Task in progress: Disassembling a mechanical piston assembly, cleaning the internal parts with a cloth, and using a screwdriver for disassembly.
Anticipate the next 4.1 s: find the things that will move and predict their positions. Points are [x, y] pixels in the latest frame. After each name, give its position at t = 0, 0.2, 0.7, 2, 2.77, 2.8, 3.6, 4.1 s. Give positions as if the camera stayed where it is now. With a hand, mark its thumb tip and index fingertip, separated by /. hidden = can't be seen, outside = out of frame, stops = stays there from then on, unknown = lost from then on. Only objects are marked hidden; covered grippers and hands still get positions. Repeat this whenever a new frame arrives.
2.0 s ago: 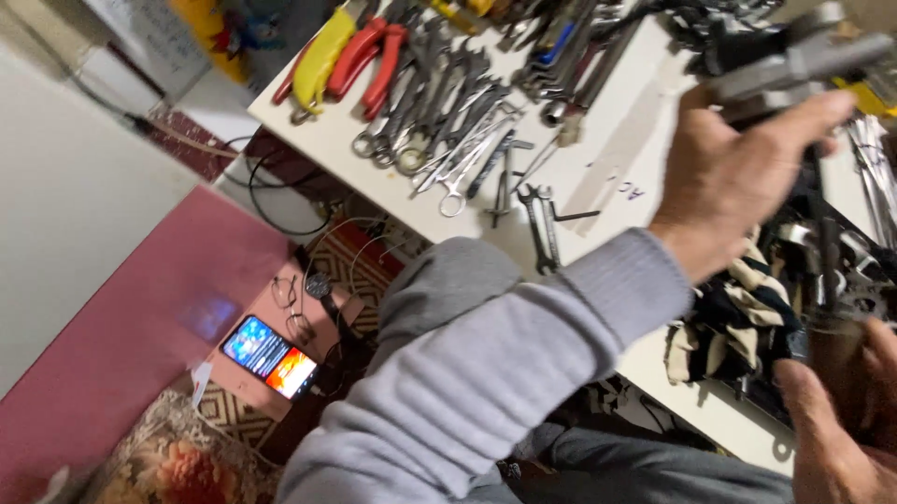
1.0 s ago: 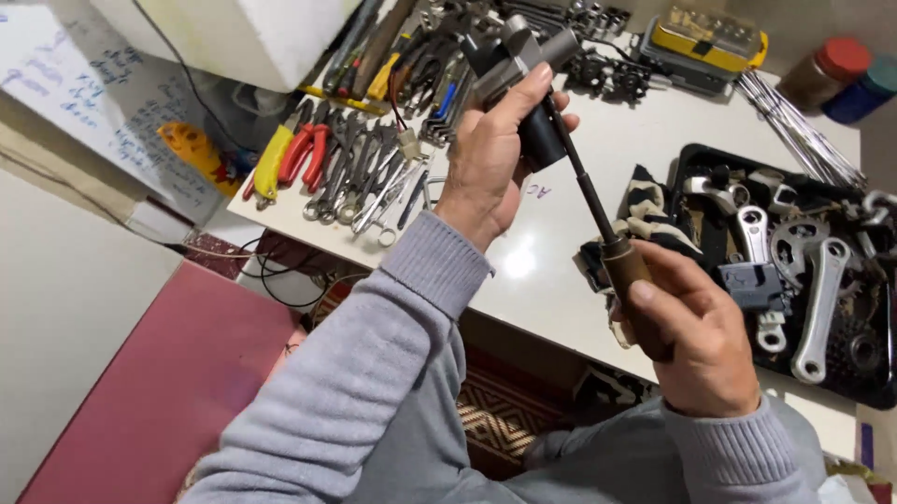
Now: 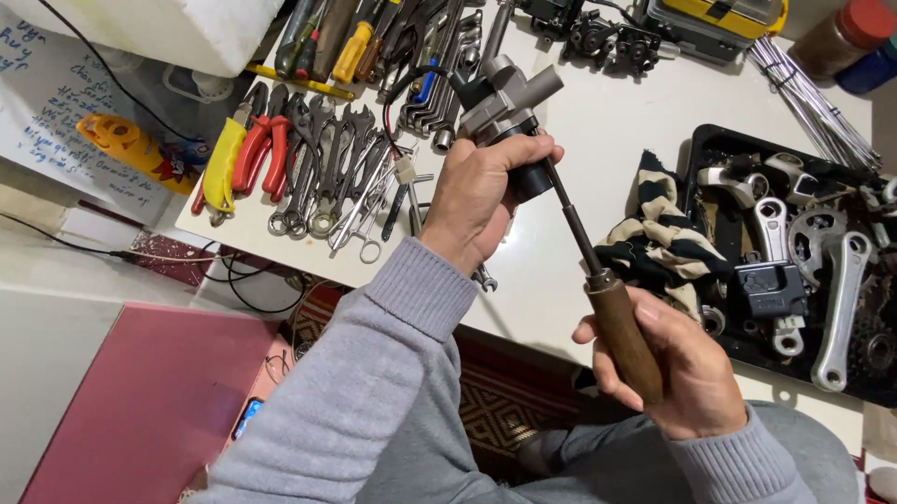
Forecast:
left hand: [539, 142]/[538, 127] [545, 145]/[536, 129] [539, 149]/[535, 134] [547, 154]/[538, 130] [543, 151]/[541, 126] [545, 152]/[541, 128] [543, 151]/[537, 123] [511, 115]/[530, 108]
right hand: [645, 306]/[596, 284] [612, 321]/[628, 268] [656, 314]/[606, 293] [621, 340]/[644, 284] [660, 316]/[624, 280] [660, 315]/[618, 285] [615, 334]/[642, 279] [615, 335]/[635, 276]

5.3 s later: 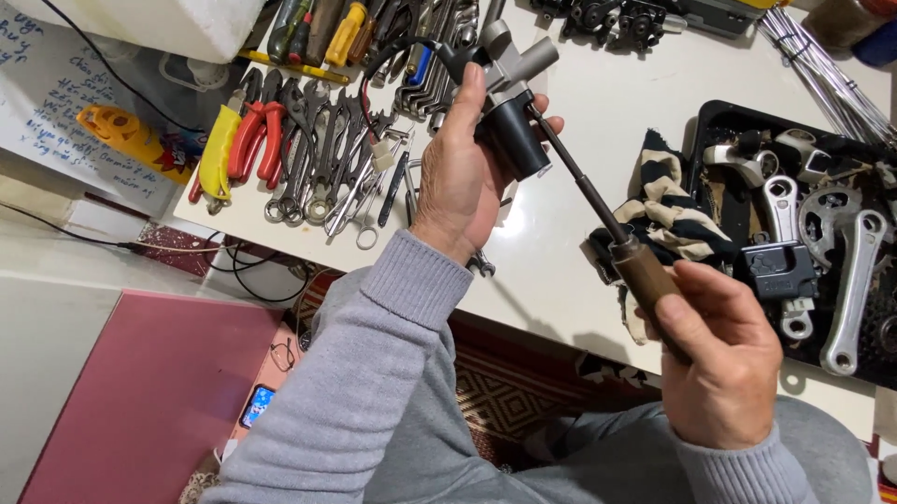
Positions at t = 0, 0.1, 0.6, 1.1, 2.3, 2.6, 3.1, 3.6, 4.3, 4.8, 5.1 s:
wooden-handled screwdriver: [621, 239] [626, 233] [610, 230] [608, 238] [601, 252] [597, 252] [594, 255] [593, 255] stops
left hand: [463, 78]/[512, 66] [464, 78]/[513, 65] [458, 76]/[503, 62] [466, 78]/[511, 71] [473, 81]/[519, 75] [475, 81]/[517, 75] [476, 82]/[521, 80] [474, 82]/[517, 83] [482, 82]/[520, 86] [485, 85]/[525, 82] [473, 81]/[526, 73]
right hand: [668, 308]/[680, 265] [688, 289]/[672, 260] [663, 301]/[661, 261] [626, 317]/[648, 267] [630, 308]/[625, 261] [626, 309]/[625, 263] [624, 310]/[616, 266] [622, 310]/[611, 266] [623, 307]/[603, 273] [602, 321]/[599, 274] [610, 320]/[604, 273]

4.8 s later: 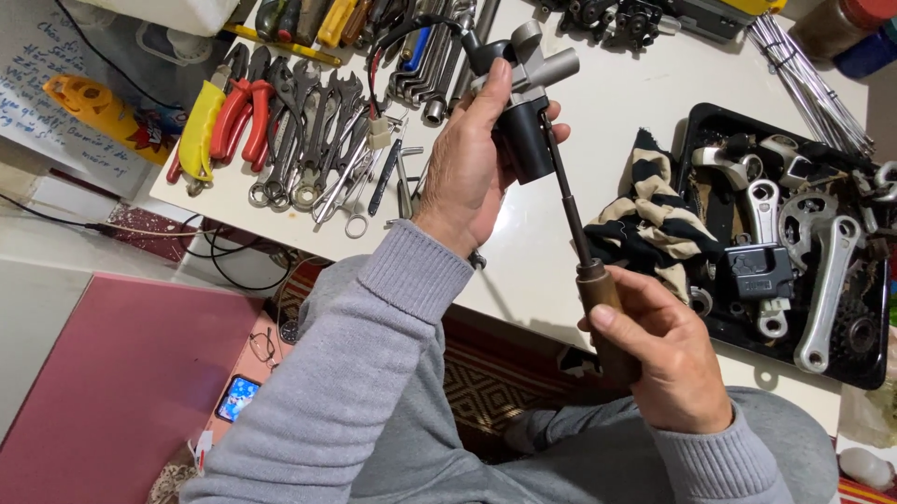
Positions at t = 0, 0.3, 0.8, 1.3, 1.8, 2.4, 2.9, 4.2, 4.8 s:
black and silver piston assembly with cable: [521, 102] [525, 95] [525, 93] [512, 90] [510, 90] [516, 92] [504, 88] [508, 90] [503, 75]
wooden-handled screwdriver: [587, 260] [591, 259] [604, 256] [595, 249] [596, 249] [593, 257] [588, 253] [589, 256] [581, 233]
left hand: [494, 74]/[533, 74] [483, 69]/[535, 65] [469, 70]/[513, 63] [467, 65]/[512, 46] [463, 66]/[507, 46] [467, 64]/[513, 46] [456, 61]/[506, 39] [458, 63]/[508, 42] [454, 50]/[517, 39]
right hand: [601, 319]/[598, 273] [609, 318]/[604, 271] [653, 297]/[608, 260] [620, 313]/[618, 257] [607, 318]/[621, 260] [602, 321]/[606, 270] [623, 305]/[603, 269] [634, 307]/[601, 266] [584, 304]/[605, 241]

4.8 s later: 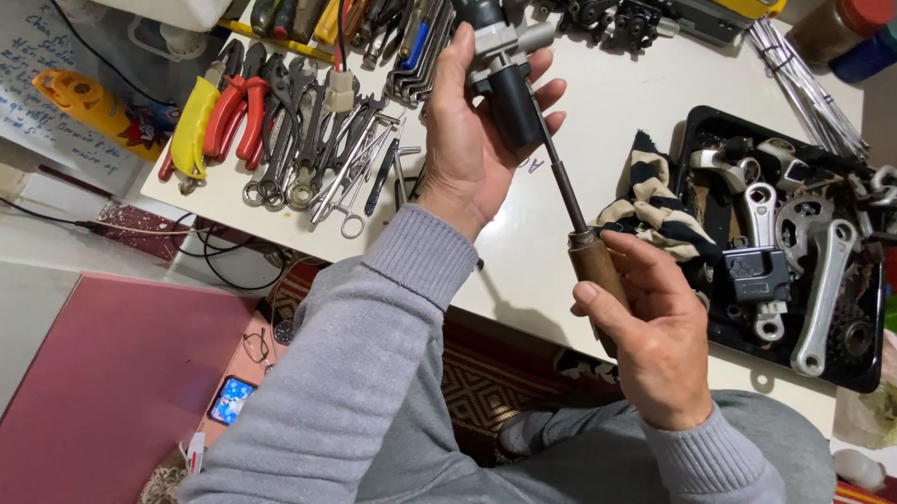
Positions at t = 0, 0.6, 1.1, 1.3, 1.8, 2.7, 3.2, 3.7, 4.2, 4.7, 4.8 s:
wooden-handled screwdriver: [580, 230] [574, 234] [573, 238] [582, 237] [578, 244] [580, 242] [581, 246] [581, 243] [577, 248] stops
left hand: [455, 41]/[518, 31] [446, 36]/[520, 26] [450, 40]/[525, 34] [451, 40]/[527, 33] [454, 43]/[529, 35] [454, 39]/[529, 30] [459, 35]/[534, 31] [460, 24]/[535, 17] [463, 30]/[532, 21] stops
right hand: [583, 301]/[604, 238] [577, 303]/[589, 243] [598, 301]/[575, 253] [576, 305]/[604, 246] [601, 295]/[593, 248] [611, 299]/[593, 246] [578, 311]/[593, 251] [591, 307]/[595, 258] [593, 300]/[583, 254] [581, 309]/[594, 250] [588, 312]/[596, 253]

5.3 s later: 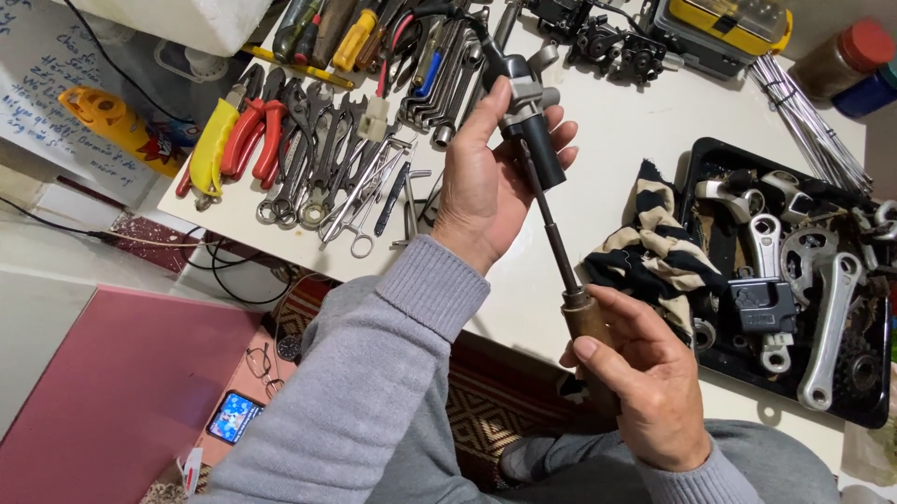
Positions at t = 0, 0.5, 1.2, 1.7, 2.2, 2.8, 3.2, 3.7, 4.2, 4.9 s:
left hand: [495, 90]/[543, 91] [513, 97]/[548, 103] stops
right hand: [584, 351]/[589, 291] [585, 349]/[590, 292] [591, 350]/[592, 292] [594, 351]/[593, 293] [601, 349]/[588, 294] [602, 346]/[586, 293] [604, 346]/[589, 292] [604, 347]/[589, 295] [592, 351]/[595, 293] [589, 356]/[601, 293]

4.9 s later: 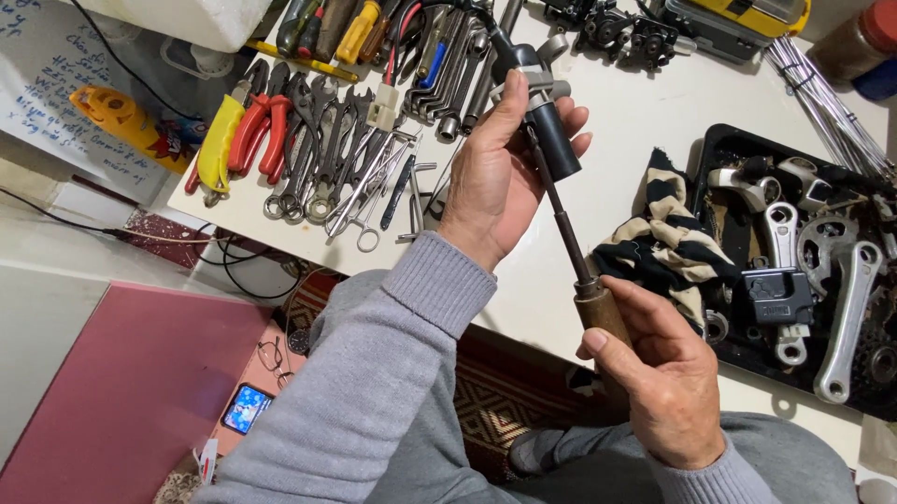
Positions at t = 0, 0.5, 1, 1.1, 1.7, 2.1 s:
black and silver piston assembly with cable: [540, 102] [541, 102] [534, 99] [531, 96] [520, 97] [526, 101]
left hand: [509, 85]/[553, 88] [513, 84]/[557, 89] [489, 81]/[540, 81] [485, 82]/[533, 77] [523, 107]/[522, 101] [526, 106]/[531, 110]
right hand: [592, 346]/[605, 282] [601, 339]/[601, 280] [581, 340]/[611, 272] [587, 337]/[609, 273] [603, 325]/[606, 270] [609, 327]/[609, 271]

